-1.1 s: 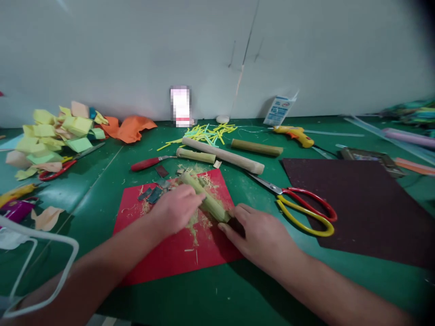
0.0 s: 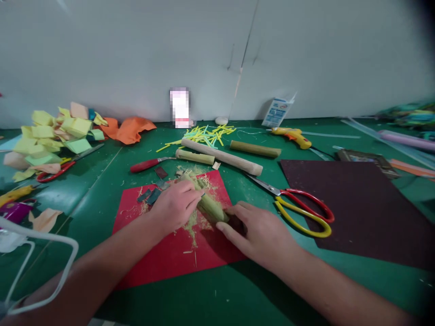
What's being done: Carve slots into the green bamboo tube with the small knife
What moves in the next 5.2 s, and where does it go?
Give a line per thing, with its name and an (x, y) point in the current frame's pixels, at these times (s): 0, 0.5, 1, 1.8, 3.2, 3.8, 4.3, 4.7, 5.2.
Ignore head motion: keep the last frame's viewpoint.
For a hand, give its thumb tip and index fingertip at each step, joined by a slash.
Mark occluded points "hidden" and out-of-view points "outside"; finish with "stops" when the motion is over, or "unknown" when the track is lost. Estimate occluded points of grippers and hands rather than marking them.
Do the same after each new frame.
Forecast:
green bamboo tube with slot: (208, 204) (204, 204) (204, 204) (204, 204) (210, 194) stops
small dark knife blade: (203, 191) hidden hidden hidden (219, 204) (225, 215) (207, 188) (214, 202) (209, 191)
red mat: (177, 227) (177, 227) (177, 234) (194, 221) (190, 212) stops
left hand: (201, 197)/(202, 199) (195, 201)/(198, 200) (193, 202)/(198, 201) (209, 203)/(212, 201) (209, 199)/(212, 199) (216, 208)/(216, 209) (213, 202)/(212, 203) (211, 202)/(211, 203) (212, 207)/(217, 204)
right hand: (223, 223)/(228, 220) (223, 183)/(229, 183) (216, 176)/(224, 178) (243, 187)/(249, 185) (224, 221)/(232, 219) (226, 223)/(233, 221) (225, 224)/(236, 224) (226, 225)/(236, 224) (225, 228)/(236, 224)

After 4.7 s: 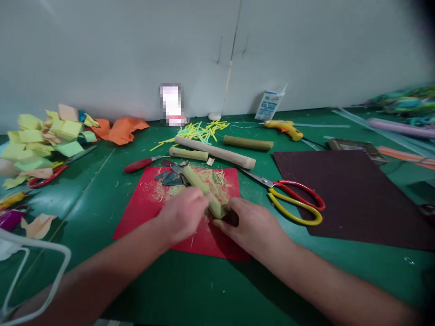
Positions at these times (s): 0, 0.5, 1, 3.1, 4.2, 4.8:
small dark knife blade: (208, 197) (202, 186) (209, 198) hidden (214, 214) (209, 200)
left hand: (205, 197)/(206, 197) (206, 201)/(211, 199) (209, 205)/(211, 206) unknown

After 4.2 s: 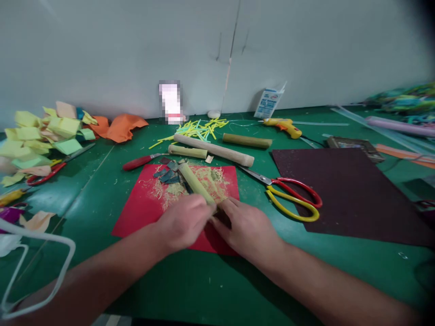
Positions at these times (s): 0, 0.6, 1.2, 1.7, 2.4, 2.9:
small dark knife blade: (211, 211) (207, 197) (208, 196) (216, 212) (212, 209) (210, 207)

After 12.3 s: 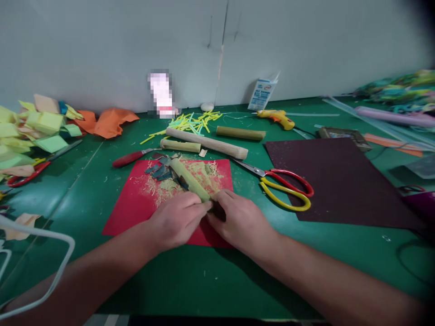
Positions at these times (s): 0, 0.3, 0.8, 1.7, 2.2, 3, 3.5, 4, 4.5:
green bamboo tube with slot: (192, 184) (189, 184) (207, 174) (244, 163) (195, 175) (188, 178) (190, 177) (187, 179) (201, 181)
small dark knife blade: (206, 197) (207, 198) (193, 180) (177, 170) (172, 169) (172, 168) (172, 168) (165, 161) (176, 173)
right hand: (211, 209)/(216, 209) (212, 209)/(215, 205) (232, 178)/(232, 175) (279, 163)/(288, 141) (204, 161)/(206, 141) (190, 180)/(190, 160) (185, 184)/(181, 167) (188, 188)/(186, 179) (192, 185)/(192, 183)

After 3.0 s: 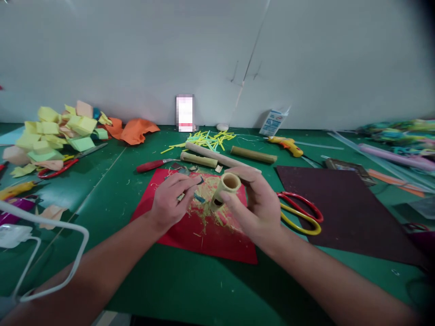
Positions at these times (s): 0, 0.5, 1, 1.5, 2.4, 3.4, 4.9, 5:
green bamboo tube with slot: (224, 192) (222, 191) (207, 192) (219, 195) (221, 198) (217, 209) stops
small dark knife blade: (200, 181) (200, 181) (193, 173) (198, 185) (204, 192) (196, 184) (204, 192) (199, 187)
left hand: (194, 188)/(202, 179) (195, 187)/(202, 179) (190, 179)/(196, 172) (197, 188)/(202, 183) (202, 198)/(207, 195) (195, 188)/(198, 189) (204, 195)/(203, 199) (203, 195)/(204, 198)
right hand: (224, 194)/(228, 177) (217, 197)/(216, 181) (207, 200)/(206, 191) (210, 198)/(210, 196) (223, 205)/(226, 196) (222, 220)/(227, 219) stops

